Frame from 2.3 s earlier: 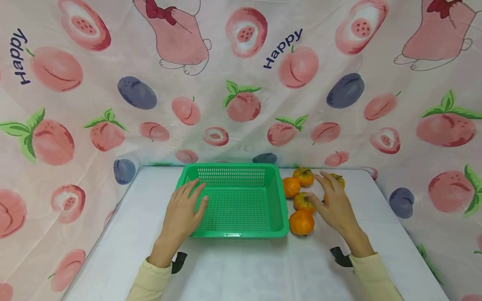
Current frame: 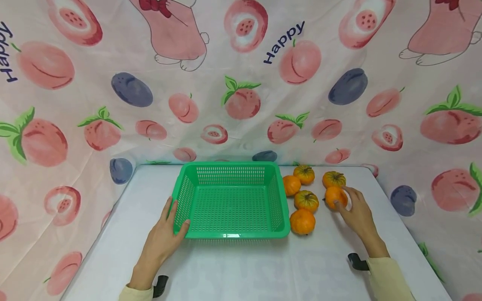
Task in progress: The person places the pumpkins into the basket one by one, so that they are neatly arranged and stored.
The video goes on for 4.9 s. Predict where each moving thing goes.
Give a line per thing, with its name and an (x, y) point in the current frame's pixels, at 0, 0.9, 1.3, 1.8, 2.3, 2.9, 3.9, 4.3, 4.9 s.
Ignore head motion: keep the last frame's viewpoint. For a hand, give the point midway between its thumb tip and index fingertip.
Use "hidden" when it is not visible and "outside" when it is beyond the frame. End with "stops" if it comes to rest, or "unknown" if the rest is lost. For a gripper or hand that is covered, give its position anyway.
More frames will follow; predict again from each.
small orange pumpkin: (336, 197) (335, 197) (334, 196) (332, 193) (329, 190) (325, 186) (314, 177) (308, 173) (299, 170)
right hand: (339, 194) (336, 197) (335, 196) (334, 194) (331, 190) (328, 186) (316, 177) (309, 172) (298, 169)

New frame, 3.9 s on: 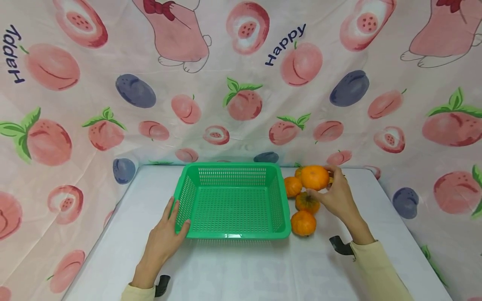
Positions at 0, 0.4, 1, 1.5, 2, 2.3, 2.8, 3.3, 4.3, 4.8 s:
small orange pumpkin: (315, 177) (309, 173) (300, 171) (292, 170) (284, 170) (279, 169) (268, 170) (258, 171) (239, 175) (229, 175)
right hand: (317, 178) (310, 174) (299, 170) (294, 170) (283, 168) (278, 167) (266, 170) (255, 171) (232, 176) (225, 176)

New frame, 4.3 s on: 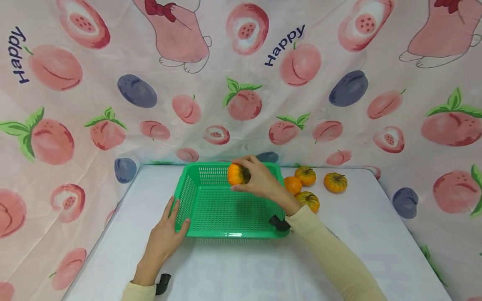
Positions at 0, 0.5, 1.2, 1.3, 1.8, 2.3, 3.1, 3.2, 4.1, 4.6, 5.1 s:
small orange pumpkin: (239, 174) (229, 175) (217, 176) (215, 175) (211, 178) (204, 179) (204, 189) (206, 191) stops
right hand: (232, 175) (225, 175) (214, 177) (212, 176) (209, 178) (204, 180) (207, 188) (208, 189) (210, 188) (214, 181) (218, 177)

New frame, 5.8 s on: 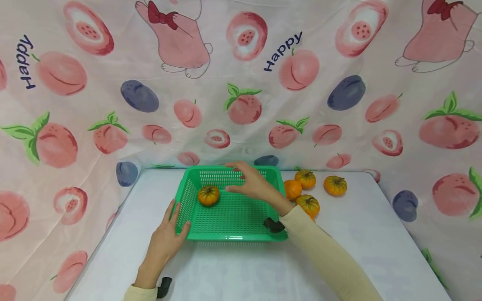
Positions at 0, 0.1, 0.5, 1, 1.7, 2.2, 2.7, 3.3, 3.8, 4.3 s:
right hand: (226, 177) (228, 177) (236, 178) (246, 180) (270, 177) (284, 179) (300, 183) (313, 189) (316, 194) (313, 197)

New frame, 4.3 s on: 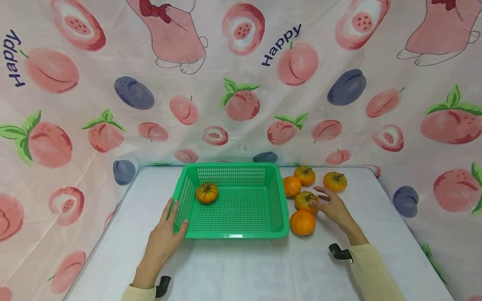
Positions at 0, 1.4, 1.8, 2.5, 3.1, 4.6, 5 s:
small yellow-orange pumpkin with green streaks: (306, 202) (308, 202) (310, 200) (310, 191) (301, 183) (267, 178) (256, 179)
right hand: (312, 194) (308, 196) (310, 194) (311, 184) (303, 177) (268, 173) (257, 174)

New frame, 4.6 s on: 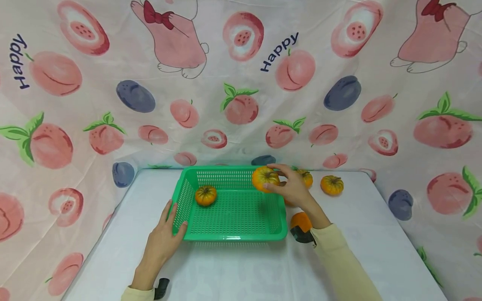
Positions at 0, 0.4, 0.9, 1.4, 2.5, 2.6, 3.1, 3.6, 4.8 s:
small yellow-orange pumpkin with green streaks: (265, 179) (255, 180) (243, 183) (237, 185) (232, 188) (232, 189) (227, 193) stops
right hand: (266, 175) (255, 176) (243, 179) (236, 180) (230, 184) (230, 185) (225, 188) (227, 190) (227, 184)

